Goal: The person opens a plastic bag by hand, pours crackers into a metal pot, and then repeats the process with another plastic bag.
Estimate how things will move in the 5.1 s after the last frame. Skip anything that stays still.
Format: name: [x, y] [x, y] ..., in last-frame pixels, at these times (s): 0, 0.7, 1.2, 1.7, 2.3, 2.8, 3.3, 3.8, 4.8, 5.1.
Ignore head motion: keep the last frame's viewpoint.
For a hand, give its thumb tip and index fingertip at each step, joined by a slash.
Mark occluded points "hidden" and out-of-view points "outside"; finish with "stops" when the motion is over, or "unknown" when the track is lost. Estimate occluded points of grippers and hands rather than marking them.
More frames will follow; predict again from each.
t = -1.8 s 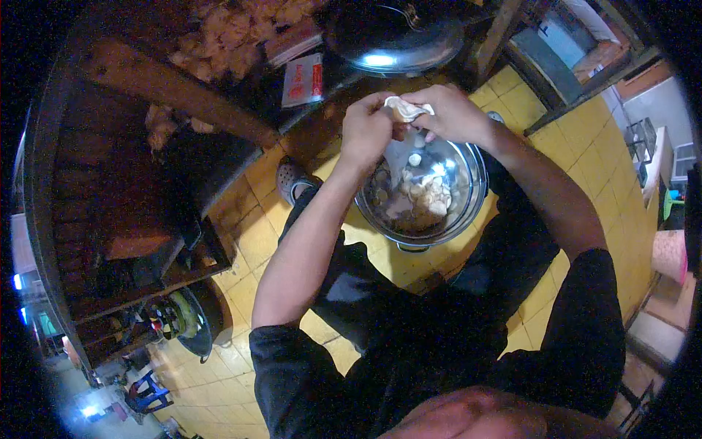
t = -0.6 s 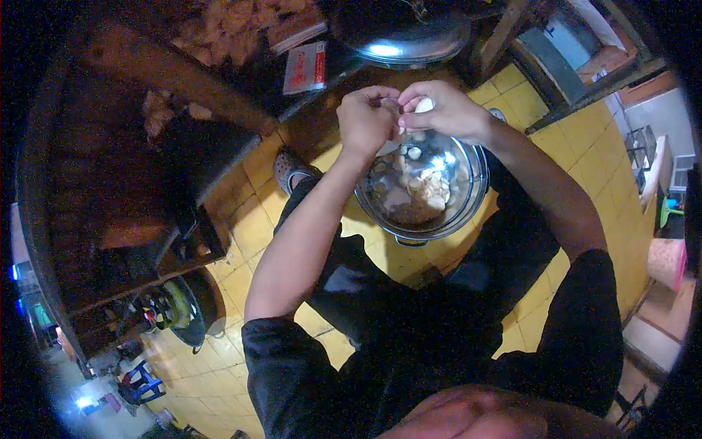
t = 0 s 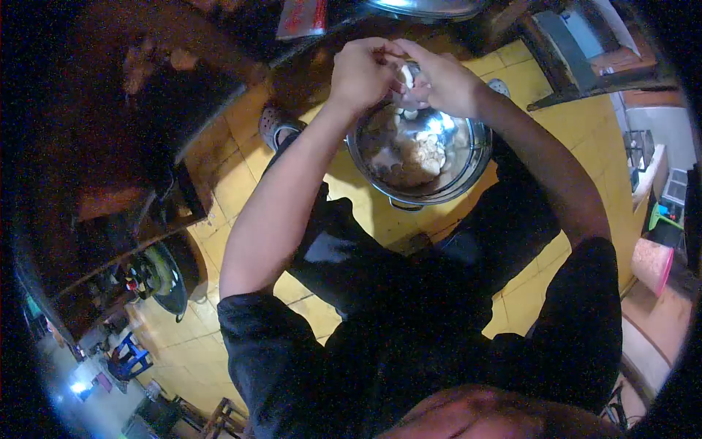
clear plastic bag: [404, 93] [359, 98] [375, 81] [411, 92] [413, 93] [410, 84] [407, 80] [409, 85] [395, 1] outside
handful of white crackers: hidden [419, 151] [399, 163] [437, 65] [431, 75] hidden hidden hidden hidden hidden
left hand: [395, 64]/[400, 50] [336, 72]/[336, 66] [359, 73]/[362, 47] [404, 90]/[404, 60] [416, 88]/[411, 65] [394, 67]/[402, 49] [413, 28]/[399, 6] [435, 61]/[439, 75] [407, 15]/[443, 25] [410, 0]/[420, 19]
right hand: [408, 94]/[397, 52] [411, 166]/[409, 155] [393, 170]/[389, 166] [427, 59]/[408, 57] [424, 79]/[417, 61] [426, 61]/[419, 46] [410, 51]/[401, 37] [420, 8]/[412, 14] [410, 82]/[424, 64] outside/[445, 25]

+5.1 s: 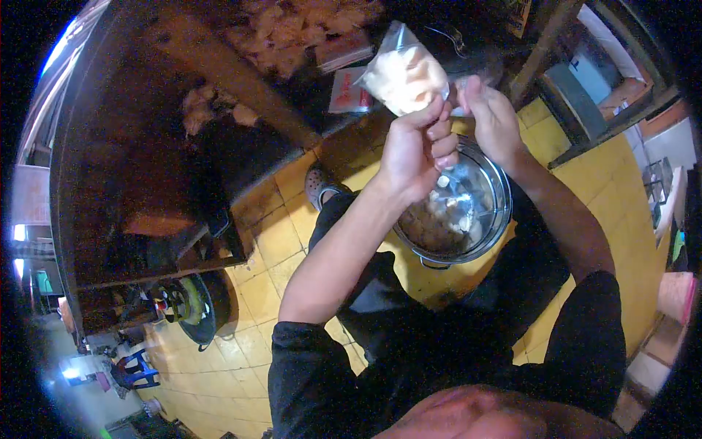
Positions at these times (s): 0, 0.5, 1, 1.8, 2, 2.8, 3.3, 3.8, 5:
clear plastic bag: [406, 79] [435, 81] [449, 145] [443, 116] [442, 109] [452, 126] [449, 138] [448, 156] [442, 175]
left hand: [434, 94]/[442, 110] [426, 95]/[438, 115] [434, 119]/[424, 118] [447, 111]/[439, 100] [448, 107]/[439, 94] [450, 107]/[440, 100] [446, 123]/[440, 104] [446, 132]/[436, 123] [450, 153]/[445, 151]
right hand: [468, 77]/[463, 107] [463, 110]/[456, 96] [451, 112]/[446, 108] [448, 96]/[444, 85] [450, 89]/[444, 81] [454, 95]/[450, 90] [451, 110]/[443, 98] [453, 132]/[446, 127] [464, 111]/[457, 120]

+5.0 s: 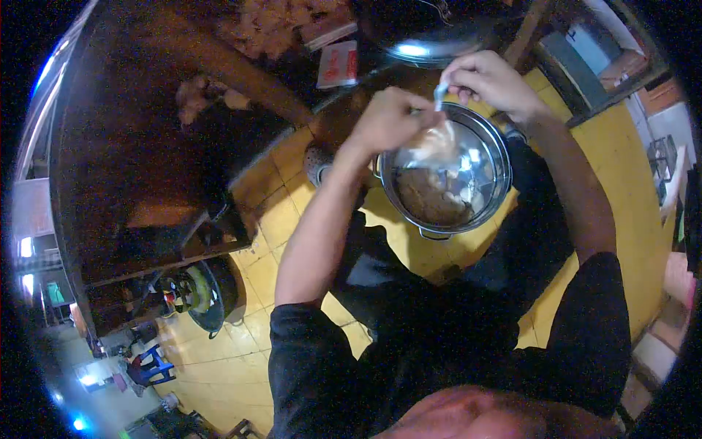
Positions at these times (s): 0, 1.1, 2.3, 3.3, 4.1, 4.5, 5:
clear plastic bag: hidden hidden hidden [371, 73] [383, 56] [396, 40] [398, 41]
left hand: [438, 118]/[434, 117] [324, 93]/[328, 85] [339, 82]/[339, 70] [358, 81]/[364, 69] [361, 61]/[356, 58] [335, 58]/[325, 59] [365, 46]/[353, 49]
right hand: [449, 74]/[444, 85] [426, 198]/[423, 194] [537, 309]/[506, 331] [380, 57]/[375, 55] [397, 44]/[396, 43] [458, 18]/[459, 15] [436, 36]/[440, 34]

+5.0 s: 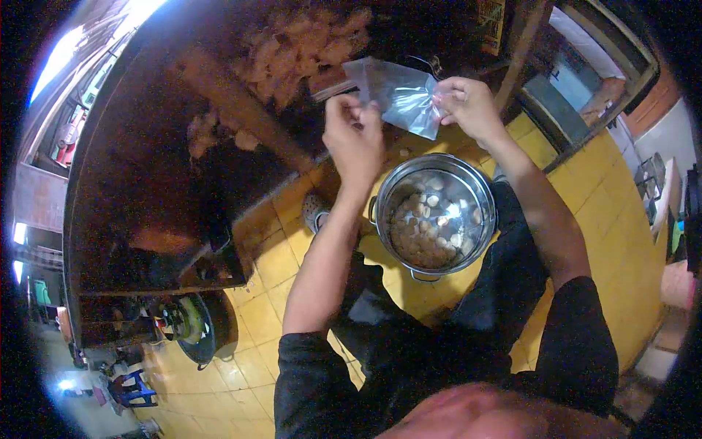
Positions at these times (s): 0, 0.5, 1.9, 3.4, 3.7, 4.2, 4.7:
clear plastic bag: [397, 97] [409, 131] [403, 152] [385, 151] [399, 149] [379, 166] [321, 179]
left hand: [369, 102]/[359, 103] [417, 128]/[407, 127] [429, 341]/[492, 334] [448, 164]/[434, 138] [403, 151]/[378, 134] [366, 149]/[364, 146] [354, 184]/[361, 181]
right hand: [431, 92]/[434, 89] [401, 110]/[405, 107] [428, 128]/[424, 120] [422, 132]/[414, 122] [402, 141]/[399, 128] [400, 161]/[403, 160] [409, 233]/[418, 225]

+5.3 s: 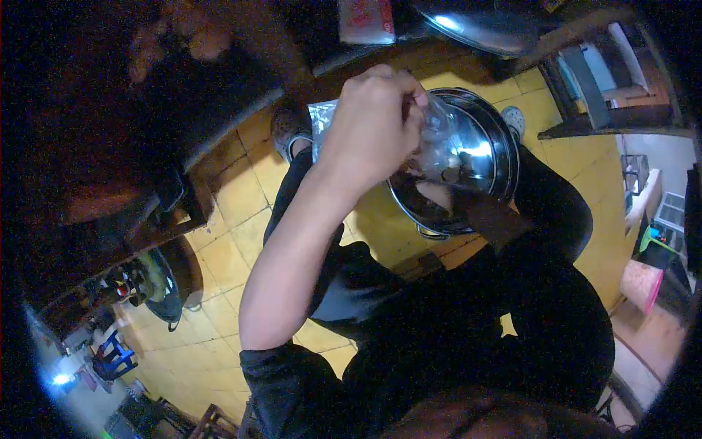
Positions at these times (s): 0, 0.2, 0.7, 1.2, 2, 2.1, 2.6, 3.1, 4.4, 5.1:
clear plastic bag: [422, 130] [428, 114] [450, 110] [484, 150] [462, 138] [472, 144] [482, 143] [472, 151] [456, 138] [436, 130]
handful of white crackers: hidden hidden [470, 156] [514, 126] [499, 114] [498, 111] [507, 102] [485, 102] [469, 97] hidden
left hand: [413, 100]/[419, 93] [414, 92]/[426, 86] [438, 92]/[447, 91] [504, 96]/[510, 97] [477, 87]/[479, 77] [485, 94]/[490, 83] [495, 112]/[494, 77] [505, 124]/[500, 96] [479, 106]/[472, 95] [418, 102]/[428, 85]
right hand: [417, 192]/[425, 187] [416, 203]/[422, 201] [474, 170]/[467, 157] [508, 113]/[492, 101] [493, 106]/[497, 83] [489, 98]/[493, 89] [503, 70]/[497, 82] [485, 63]/[476, 81] [476, 103]/[467, 82] [450, 159]/[449, 144]

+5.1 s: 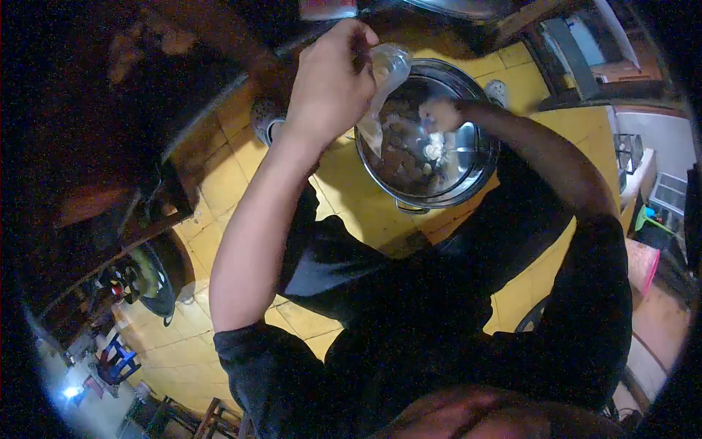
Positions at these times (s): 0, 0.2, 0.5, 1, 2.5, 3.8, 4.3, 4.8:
clear plastic bag: [384, 86] [369, 77] [365, 71] [386, 81] [441, 104] [433, 83] [446, 86] [458, 58]
handful of white crackers: hidden hidden hidden [407, 164] [464, 83] hidden hidden hidden
left hand: [361, 58]/[369, 39] [339, 64]/[353, 37] [336, 60]/[348, 31] [360, 59]/[375, 47] [436, 64]/[444, 56] [409, 55]/[428, 39] [479, 50]/[466, 11] [489, 88]/[464, 32]
right hand: [426, 129]/[425, 114] [417, 134]/[419, 122] [412, 149]/[414, 139] [406, 154]/[395, 156] [453, 64]/[445, 60] [444, 56]/[441, 41] [446, 48]/[441, 27] [474, 14]/[466, 6]

